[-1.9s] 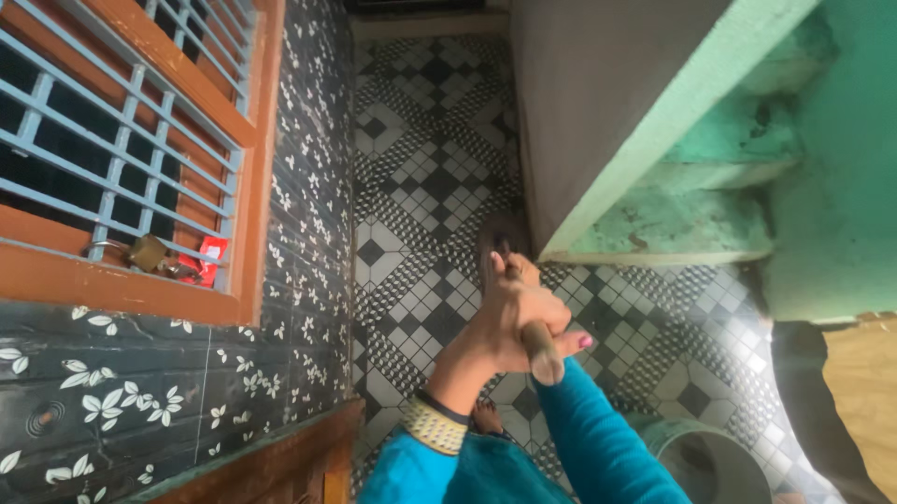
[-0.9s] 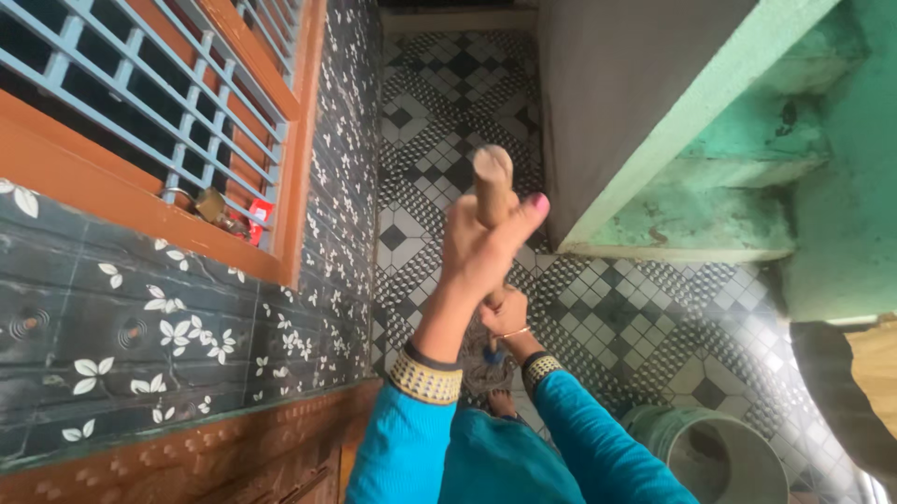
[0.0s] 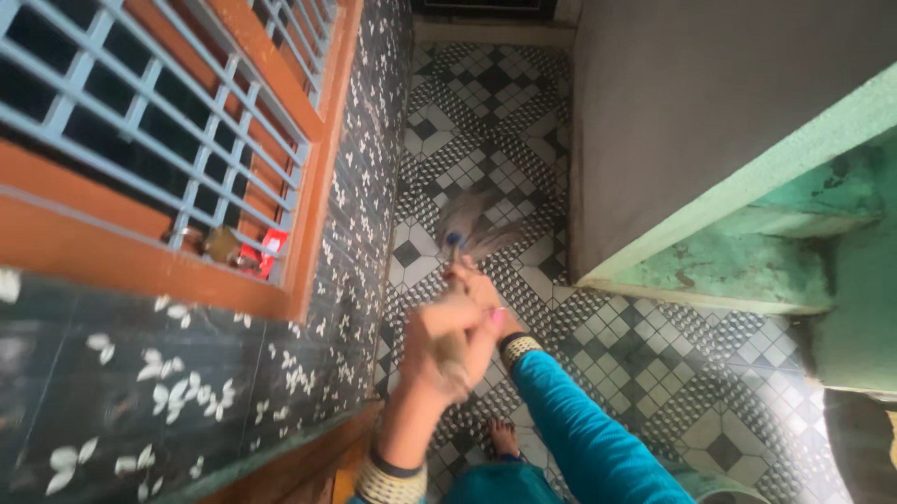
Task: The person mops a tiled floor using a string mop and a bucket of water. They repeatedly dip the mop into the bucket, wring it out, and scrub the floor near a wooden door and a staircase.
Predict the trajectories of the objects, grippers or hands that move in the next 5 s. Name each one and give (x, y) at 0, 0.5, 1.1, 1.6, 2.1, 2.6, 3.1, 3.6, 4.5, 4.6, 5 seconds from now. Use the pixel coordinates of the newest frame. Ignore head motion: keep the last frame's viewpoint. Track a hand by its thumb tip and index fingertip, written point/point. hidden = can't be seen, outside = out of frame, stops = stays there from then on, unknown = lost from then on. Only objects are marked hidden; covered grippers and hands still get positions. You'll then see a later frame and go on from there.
string mop with wooden handle: (454, 283) (429, 353) (475, 298) (442, 352) (456, 375) (465, 345) (432, 372) (467, 357) (548, 374) (548, 375) (581, 351)
left hand: (495, 312)/(485, 331) (454, 242)/(435, 270) (537, 362)/(502, 373) (504, 294)/(479, 320) (504, 334)/(490, 352) (520, 399)/(495, 410) (466, 291)/(438, 309) (528, 397)/(516, 400) (668, 334)/(622, 350) (670, 346)/(619, 357) (674, 464)/(640, 441)
right hand: (444, 292)/(446, 275) (415, 376)/(409, 351) (453, 275)/(463, 268) (437, 314)/(423, 329) (427, 351)/(427, 343) (452, 311)/(447, 297) (408, 395)/(404, 367) (449, 329)/(443, 304) (512, 373)/(515, 359) (511, 362)/(517, 347) (564, 321)/(561, 307)

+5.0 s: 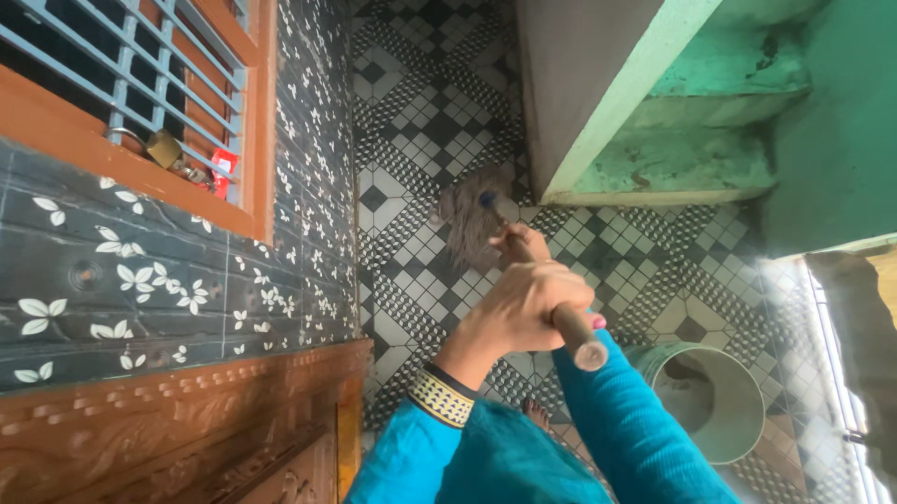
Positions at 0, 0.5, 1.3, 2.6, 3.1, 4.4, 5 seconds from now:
string mop with wooden handle: (523, 256) (520, 265) (555, 250) (447, 296) (438, 309) (805, 330) (693, 284)
left hand: (603, 323)/(573, 312) (593, 215)/(543, 236) (655, 322)/(626, 317) (521, 364)/(505, 377) (517, 208)/(492, 238) outside (628, 307)/(634, 283)
right hand: (512, 240)/(507, 228) (495, 264)/(495, 257) (520, 237)/(517, 232) (420, 267)/(427, 269) (411, 323)/(406, 303) (714, 308)/(748, 266) (613, 291)/(616, 288)

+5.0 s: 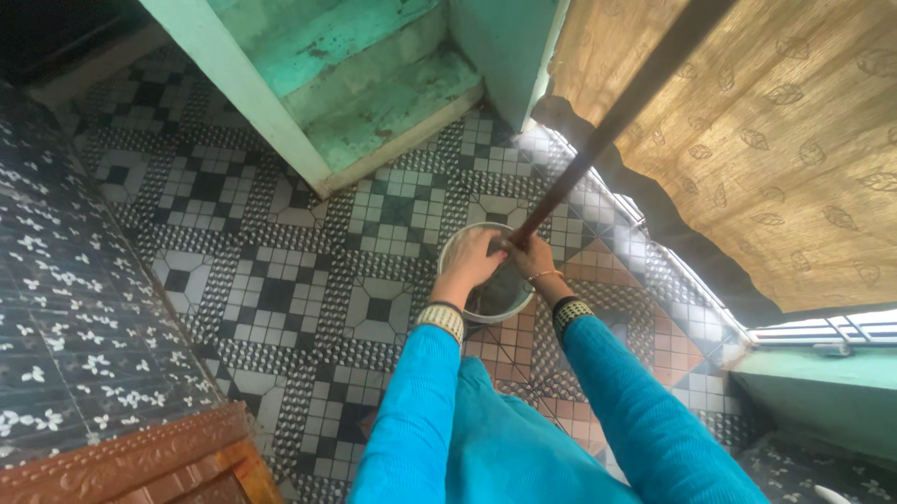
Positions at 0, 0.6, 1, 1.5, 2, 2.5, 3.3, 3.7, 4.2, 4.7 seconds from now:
string mop with wooden handle: (554, 196) (500, 188) (487, 198) (487, 195) (420, 222) (381, 425) (430, 436) (448, 431) (446, 441) (458, 424)
left hand: (504, 256)/(497, 233) (512, 200)/(499, 176) (478, 241)/(476, 233) (472, 264)/(462, 239) (493, 312)/(473, 322) (444, 385)/(436, 396) (393, 502)/outside (435, 355)/(443, 367) (419, 337)/(474, 339) (435, 326)/(480, 316)
right hand: (506, 246)/(511, 240) (490, 143)/(500, 138) (463, 215)/(470, 211) (459, 227)/(466, 221) (384, 231)/(403, 221) (366, 439)/(363, 405) (452, 365)/(451, 373) (454, 386)/(453, 386) (434, 466)/(435, 457) (480, 347)/(461, 352)

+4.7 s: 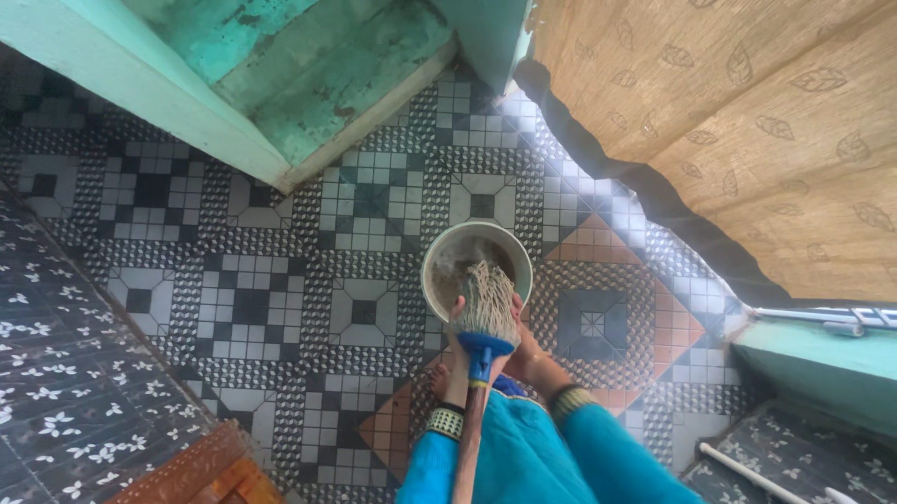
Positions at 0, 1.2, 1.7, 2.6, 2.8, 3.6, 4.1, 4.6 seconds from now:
string mop with wooden handle: (478, 392) (533, 357) (525, 358) (529, 362) (546, 358) (556, 354) (546, 363) (529, 369)
left hand: (457, 296)/(506, 284) (557, 302)/(495, 292) (529, 283)/(529, 280) (523, 297)/(535, 300) (567, 292)/(563, 291) (561, 271)/(537, 267) (530, 283)/(550, 285) (522, 288)/(543, 287)
right hand: (501, 310)/(478, 312) (502, 264)/(508, 245) (500, 242)/(515, 245) (534, 226)/(523, 224) (529, 233)/(524, 231) (528, 243)/(557, 218) (573, 218)/(540, 216) (540, 216)/(529, 217)

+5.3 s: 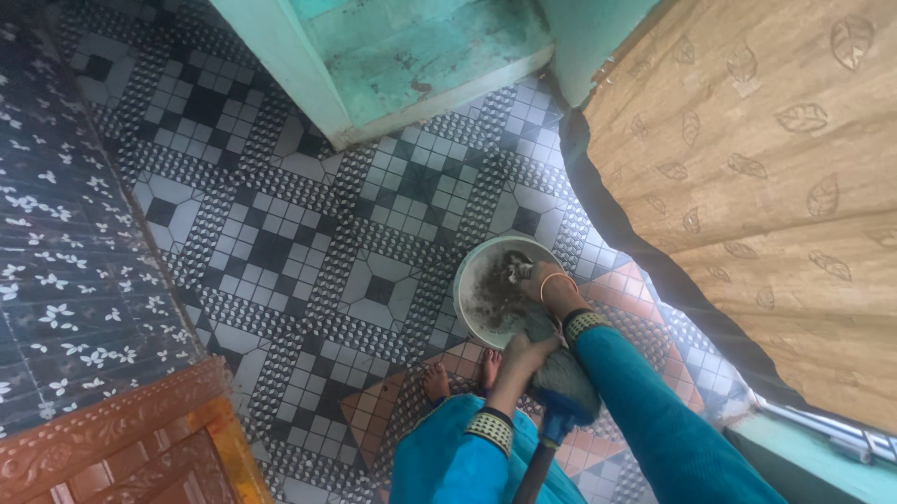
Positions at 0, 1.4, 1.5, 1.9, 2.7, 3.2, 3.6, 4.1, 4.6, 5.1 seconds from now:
string mop with wooden handle: (558, 417) (369, 493) outside (307, 448) (161, 384) (240, 331) (243, 371) (133, 492) (227, 416) (219, 426)
left hand: (558, 339)/(548, 335) (485, 399)/(469, 390) (471, 415)/(460, 408) (431, 496)/(433, 479) outside (189, 356)/(181, 351) (210, 423)/(203, 443) outside (166, 487)/outside outside
right hand: (524, 285)/(538, 281) (346, 473)/(334, 440) outside (316, 475)/(315, 448) (289, 310)/(293, 288) (267, 317)/(266, 303) (259, 337)/(264, 331) (184, 479)/(168, 464) (260, 379)/(266, 368) (264, 381)/(265, 375)

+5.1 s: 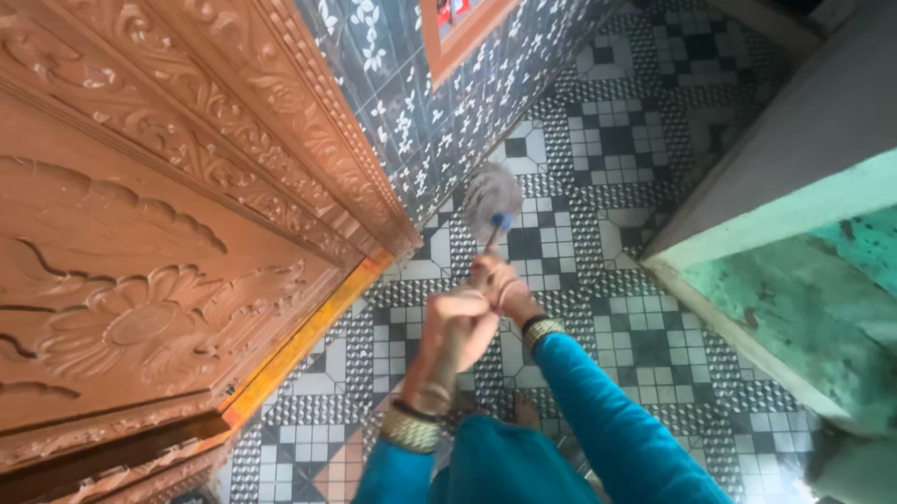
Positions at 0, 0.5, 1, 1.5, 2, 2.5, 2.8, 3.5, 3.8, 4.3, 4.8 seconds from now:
string mop with wooden handle: (475, 284) (464, 305) (558, 312) (598, 296) (669, 305) (657, 295) (617, 302) (407, 401) (375, 396) (465, 370) (387, 389)
left hand: (495, 311)/(490, 320) (503, 272)/(487, 288) (581, 364)/(564, 363) (678, 272)/(658, 289) (751, 360)/(731, 354) (745, 294)/(708, 301) (688, 317)/(668, 321) (423, 456)/(402, 455) (375, 440)/(366, 438) (450, 457)/(434, 460) (385, 428)/(371, 426)
right hand: (473, 276)/(474, 272) (440, 317)/(440, 291) (535, 287)/(541, 286) (560, 308)/(561, 302) (624, 293)/(636, 298) (617, 301)/(620, 297) (579, 295)/(583, 299) (400, 373)/(406, 369) (384, 393)/(390, 388) (467, 322)/(476, 322) (383, 367)/(380, 359)

